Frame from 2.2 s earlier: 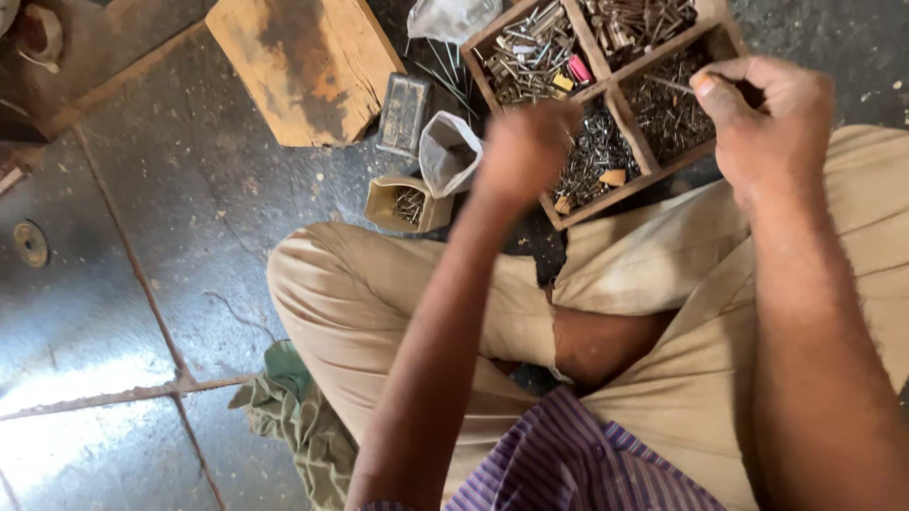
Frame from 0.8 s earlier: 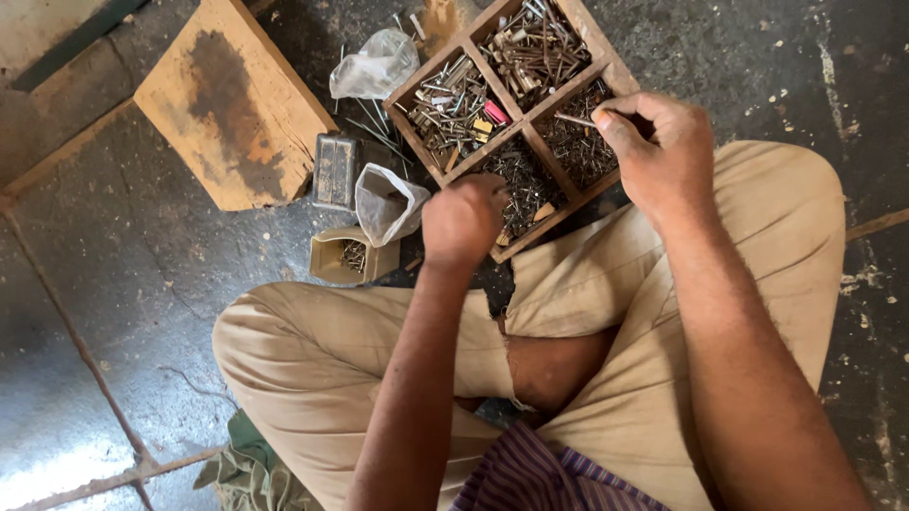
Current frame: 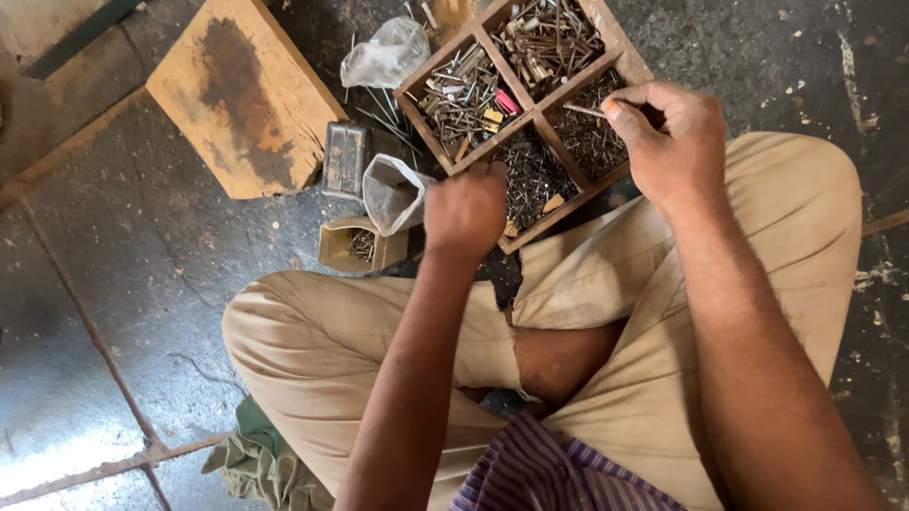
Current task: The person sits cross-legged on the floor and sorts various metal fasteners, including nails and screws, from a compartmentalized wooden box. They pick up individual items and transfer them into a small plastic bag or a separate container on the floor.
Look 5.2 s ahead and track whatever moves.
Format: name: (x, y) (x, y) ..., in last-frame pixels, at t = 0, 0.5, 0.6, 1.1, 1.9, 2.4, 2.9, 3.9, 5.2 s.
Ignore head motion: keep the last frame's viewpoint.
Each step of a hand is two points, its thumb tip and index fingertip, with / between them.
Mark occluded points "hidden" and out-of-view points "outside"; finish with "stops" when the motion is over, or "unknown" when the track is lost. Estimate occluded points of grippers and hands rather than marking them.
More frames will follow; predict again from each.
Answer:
wooden compartment box of nails: (534, 111) (534, 111) (534, 111) (534, 111) (534, 111) (534, 111) (528, 126) (541, 121) (570, 75)
thin dark-handled screwdriver: (602, 114) (604, 110) (603, 111) (602, 112) (604, 113) (601, 111) (545, 178) (516, 220) (620, 113)
left hand: (492, 182)/(492, 180) (502, 189)/(494, 182) (504, 190)/(493, 179) (479, 152)/(462, 160) (467, 154)/(469, 141) (510, 205)/(495, 186) (517, 271)/(509, 236) (507, 240)/(493, 244) (413, 241)/(421, 195)
right hand: (610, 108)/(613, 101) (612, 103)/(612, 99) (612, 104)/(614, 99) (612, 106)/(613, 100) (613, 105)/(615, 100) (610, 107)/(613, 102) (549, 191)/(546, 171) (537, 209)/(520, 201) (622, 103)/(629, 85)

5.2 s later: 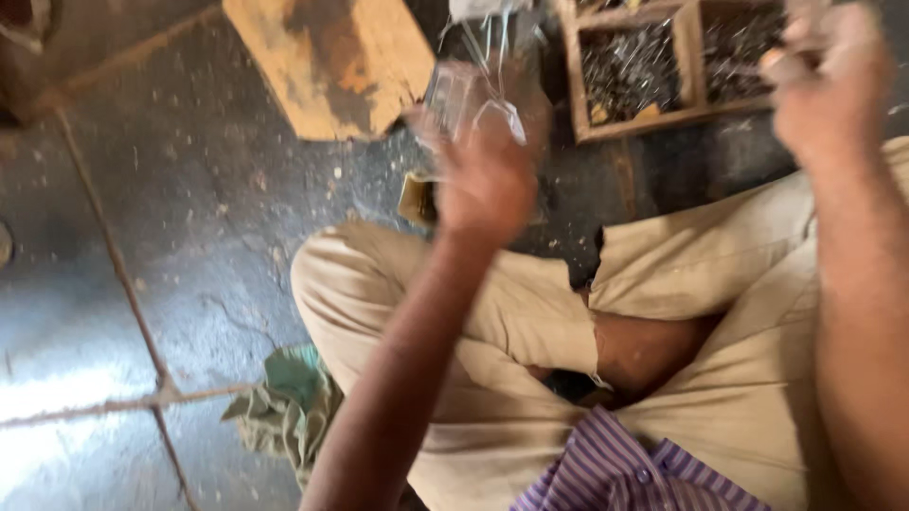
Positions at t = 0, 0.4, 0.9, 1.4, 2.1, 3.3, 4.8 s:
wooden compartment box of nails: (685, 35) (689, 35) (666, 7) stops
stained wooden block: (332, 60) (332, 60) (332, 60) (332, 60) (298, 52) (227, 190) (227, 190)
small grey metal tin: (452, 94) (441, 94) (442, 109) (428, 130) (414, 151) (380, 104) outside
small open plastic bag: (503, 125) (493, 152) (459, 171) (454, 176) (345, 55) stops
small tan container of nails: (418, 199) (395, 199) (365, 207) (377, 200) (255, 163) (255, 163) (295, 88)
thin dark-handled screwdriver: (760, 68) (744, 57) (838, 44) (795, 45) hidden hidden hidden
left hand: (510, 172)/(532, 123) (455, 140)/(477, 100) (431, 157)/(457, 144) (440, 180)/(451, 145) (407, 85)/(341, 9) (362, 133)/(356, 91) (398, 77)/(316, 46)
right hand: (764, 59)/(783, 38) (761, 54)/(783, 30) (856, 61)/(870, 38) (816, 45)/(828, 31) (515, 161)/(512, 168) (485, 197)/(471, 213) (744, 105)/(741, 113)

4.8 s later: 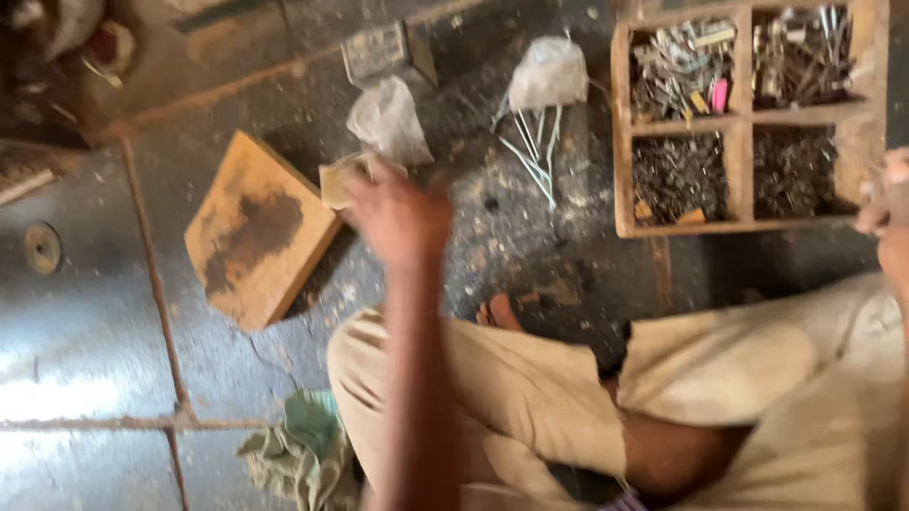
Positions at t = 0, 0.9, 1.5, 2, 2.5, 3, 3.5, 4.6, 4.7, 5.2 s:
wooden compartment box of nails: (741, 121) (741, 121) (716, 149) (706, 153) (712, 139) (713, 147) (721, 159) (720, 146) (725, 144) (736, 154)
small tan container of nails: (349, 180) (379, 192) stops
thin dark-handled screwdriver: hidden (874, 178) outside outside (833, 306) (744, 388) hidden hidden hidden (902, 184)
left hand: (448, 173)/(375, 138) (637, 116)/(622, 81) (700, 208)/(643, 165) (693, 200)/(649, 162) (698, 194)/(651, 156) (701, 201)/(647, 164) (698, 180)/(652, 152) (703, 195)/(660, 177) (707, 193)/(660, 173) (710, 208)/(675, 167)
right hand: (798, 253)/(793, 258) (891, 176)/(884, 176) outside outside outside (811, 399)/(775, 357) (658, 226)/(651, 192) outside outside outside

